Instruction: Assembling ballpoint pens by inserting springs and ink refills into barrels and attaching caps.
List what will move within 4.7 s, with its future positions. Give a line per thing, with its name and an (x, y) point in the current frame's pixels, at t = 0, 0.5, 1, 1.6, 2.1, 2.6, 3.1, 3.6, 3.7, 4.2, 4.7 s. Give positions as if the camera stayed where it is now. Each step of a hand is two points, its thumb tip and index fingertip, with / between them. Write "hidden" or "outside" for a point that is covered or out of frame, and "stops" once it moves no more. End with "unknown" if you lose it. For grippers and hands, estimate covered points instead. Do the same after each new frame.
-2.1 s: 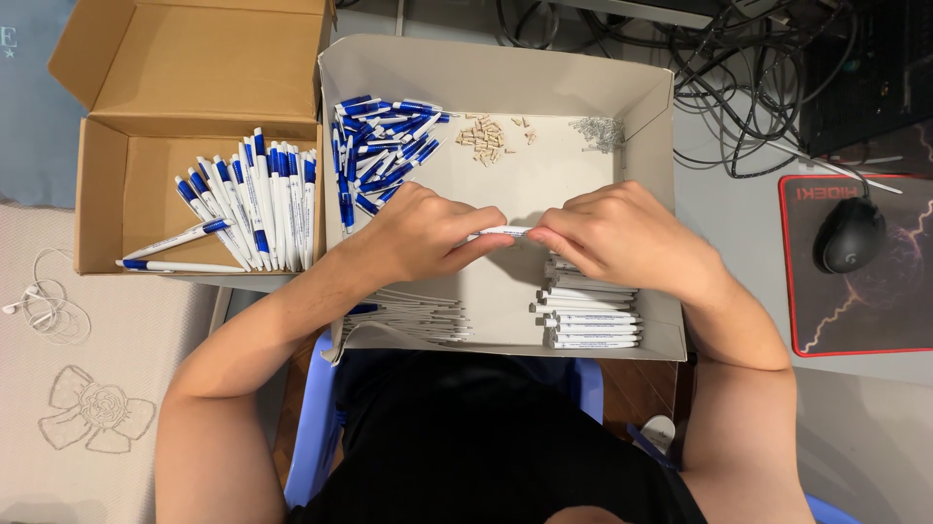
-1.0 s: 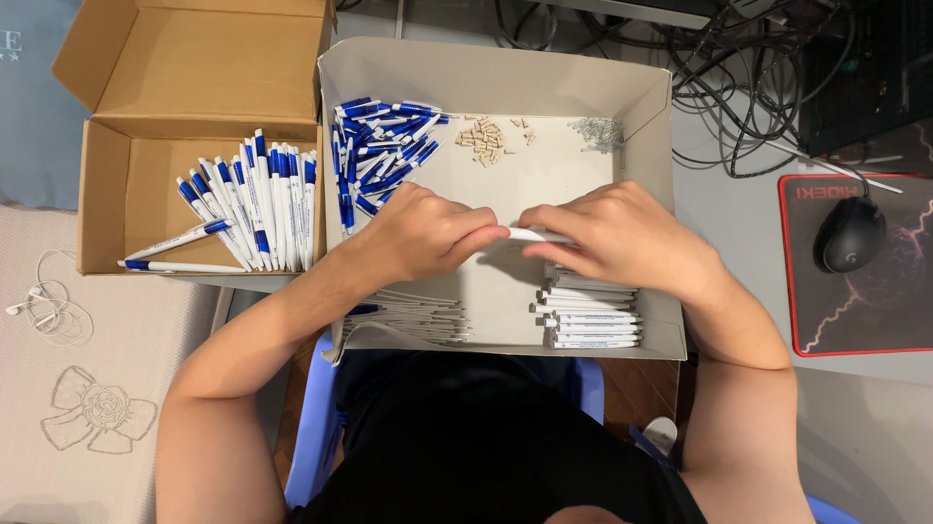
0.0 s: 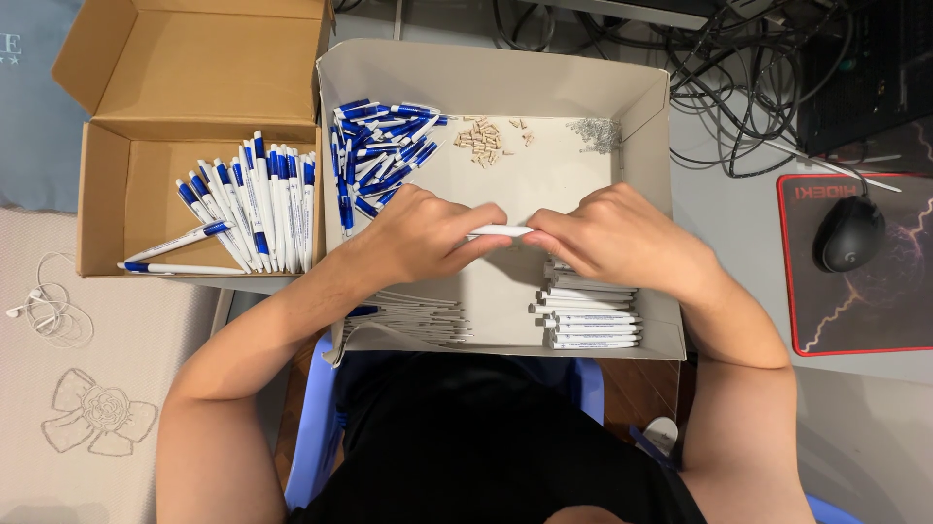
white ballpoint pen with blue cap: (499, 230) (500, 230) (418, 156) (228, 181) (283, 187) (297, 192) (297, 208) stops
white pen barrel: hidden hidden (578, 232) (578, 232) (578, 232) (578, 232) (562, 227) (556, 225) (556, 222) (555, 219) (555, 214)
left hand: (501, 235)/(485, 231) (499, 233)/(475, 232) (398, 162)/(402, 143) (177, 90)/(184, 151) (275, 128)/(251, 146) (293, 134)/(273, 138) (277, 133)/(231, 152) (236, 138)/(209, 170) (249, 152)/(229, 172) (392, 267)/(376, 280) (400, 277)/(379, 280)
right hand: (535, 233)/(551, 241) (534, 234)/(545, 237) (551, 222)/(543, 170) (571, 181)/(581, 167) (588, 195)/(593, 204) (583, 217)/(593, 217) (577, 229)/(585, 228) (572, 229)/(584, 229) (575, 224)/(583, 227) (583, 219)/(589, 227) (583, 218)/(598, 225)

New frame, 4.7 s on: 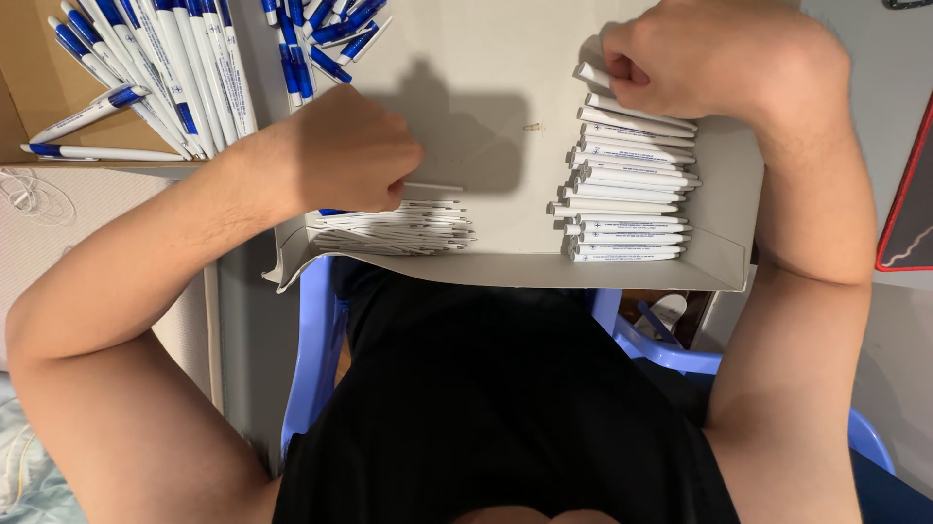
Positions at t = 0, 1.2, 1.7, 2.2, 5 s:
white pen barrel: (598, 76) (597, 84) (602, 89) (597, 41) outside
right hand: (639, 83)/(659, 95) (633, 89)/(644, 101) (636, 88)/(640, 98) (607, 66)/(624, 58) (576, 1)/outside

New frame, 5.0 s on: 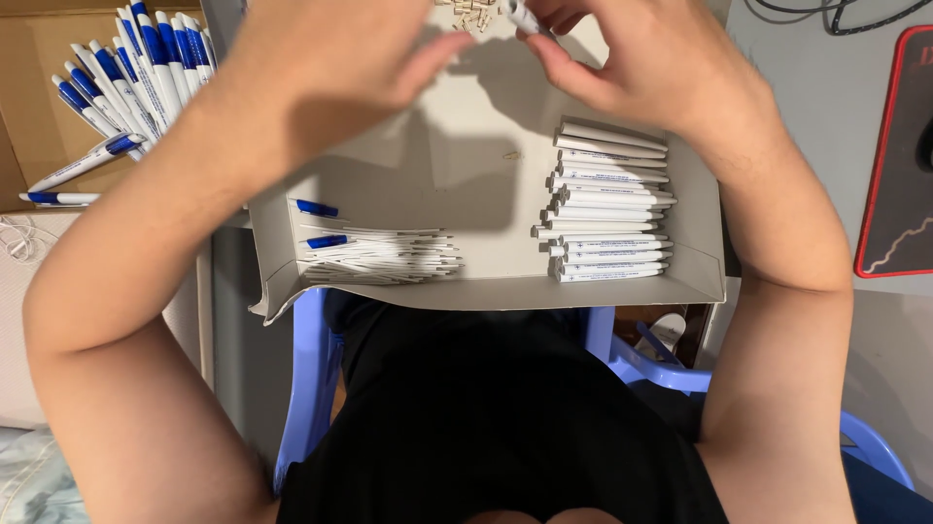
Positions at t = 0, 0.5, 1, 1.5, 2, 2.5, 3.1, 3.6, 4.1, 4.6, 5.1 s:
white pen barrel: (528, 20) (532, 20) (531, 37) (529, 44) (532, 49) (532, 51) (520, 54) stops
small beige click insert: (512, 154) (512, 154) (512, 154) hidden hidden hidden (483, 42) (495, 50) (503, 55) (508, 60) (502, 53)
left hand: (454, 37)/(398, 25) (355, 49)/(353, 40) (440, 101)/(434, 86) (490, 114)/(503, 146) (482, 117)/(486, 154) (482, 104)/(456, 128) (464, 45)/(467, 52) (473, 56)/(496, 56) (498, 49)/(490, 66) (500, 54)/(495, 70) (504, 70)/(495, 51)
right hand: (542, 41)/(548, 22) (542, 45)/(553, 30) (544, 54)/(529, 25) (546, 57)/(523, 27) (550, 56)/(527, 37) (548, 59)/(537, 40) (533, 68)/(513, 26) (526, 75)/(528, 55) (524, 77)/(522, 53) (522, 75)/(525, 56) (520, 74)/(517, 45)

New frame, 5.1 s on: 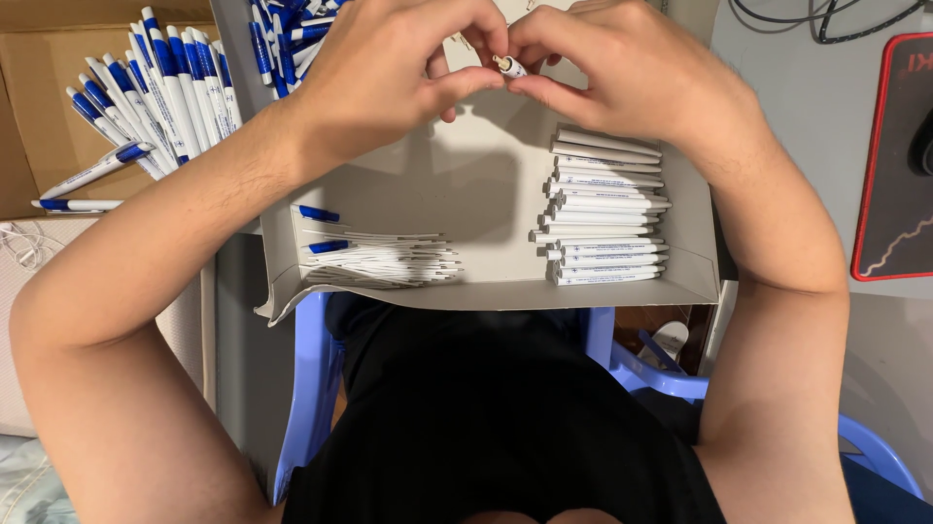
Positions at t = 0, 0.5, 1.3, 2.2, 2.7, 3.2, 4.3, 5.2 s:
white pen barrel: (518, 68) (525, 70) (543, 73) (542, 75) (539, 75) (535, 75) (520, 97) (509, 97)
blue pen cap with white clip: hidden hidden (369, 63) (469, 80) (468, 77) (478, 77) (484, 101) hidden
left hand: (503, 79)/(494, 61) (355, 52)/(348, 50) (367, 77)/(354, 57) (477, 103)/(471, 64) (478, 98)/(464, 61) (492, 97)/(479, 68) (527, 118)/(507, 98) (509, 114)/(470, 71)
right hand: (519, 82)/(516, 55) (524, 77)/(521, 58) (528, 77)/(522, 63) (521, 82)/(514, 72) (519, 82)/(518, 73) (520, 79)/(523, 79) (545, 79)/(550, 71) (538, 86)/(529, 99)

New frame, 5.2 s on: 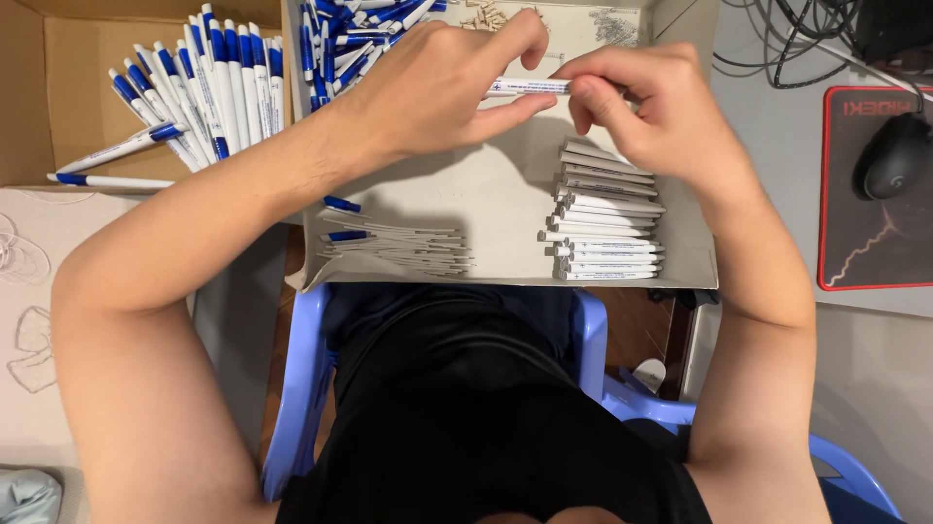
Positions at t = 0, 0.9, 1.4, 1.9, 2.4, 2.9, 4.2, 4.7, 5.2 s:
white pen barrel: (548, 87) (546, 92) (534, 117) (545, 127) (538, 137) (549, 136) (541, 144) (549, 137) (551, 133)
blue pen cap with white clip: hidden (457, 94) (457, 119) (459, 134) (464, 141) (465, 142) (469, 147) (467, 144) (466, 140)
left hand: (546, 103)/(520, 60) (463, 117)/(481, 79) (465, 132)/(477, 117) (467, 142)/(481, 126) (474, 149)/(486, 130) stops
right hand: (574, 78)/(562, 93) (556, 104)/(541, 83) (556, 113)/(542, 120) (546, 139)/(540, 122) (550, 133)/(543, 139) (546, 150)/(538, 132) (547, 146)/(557, 160) (548, 145)/(545, 140) (545, 152)/(540, 127)

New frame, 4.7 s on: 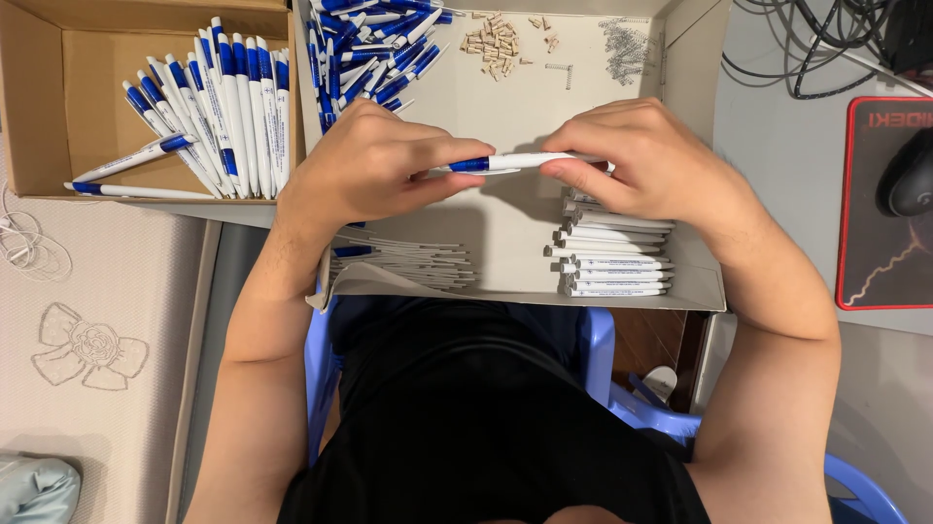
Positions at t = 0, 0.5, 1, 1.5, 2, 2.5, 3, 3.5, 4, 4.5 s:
white pen barrel: (551, 159) (553, 155) (542, 161) (552, 154) (551, 159) (549, 156) (551, 157) (545, 158) (248, 69) (160, 112)
blue pen cap with white clip: (468, 164) (466, 160) (468, 166) (468, 162) (468, 160) (469, 163) (468, 153) (472, 152) (60, 21) (117, 62)
left hand: (477, 177)/(488, 153) (477, 176)/(489, 153) (478, 179)/(489, 153) (478, 178)/(489, 153) (478, 178)/(490, 151) (478, 179)/(491, 151) (481, 168)/(490, 146) (483, 168)/(491, 147) (129, 52)/(143, 29) (70, 28)/outside
right hand: (549, 167)/(547, 161) (546, 174)/(542, 148) (550, 161)/(554, 168) (548, 168)/(545, 149) (549, 173)/(536, 156) (549, 162)/(547, 159) (545, 185)/(539, 157) (550, 166)/(544, 174) (558, 160)/(533, 139) (551, 162)/(547, 164)

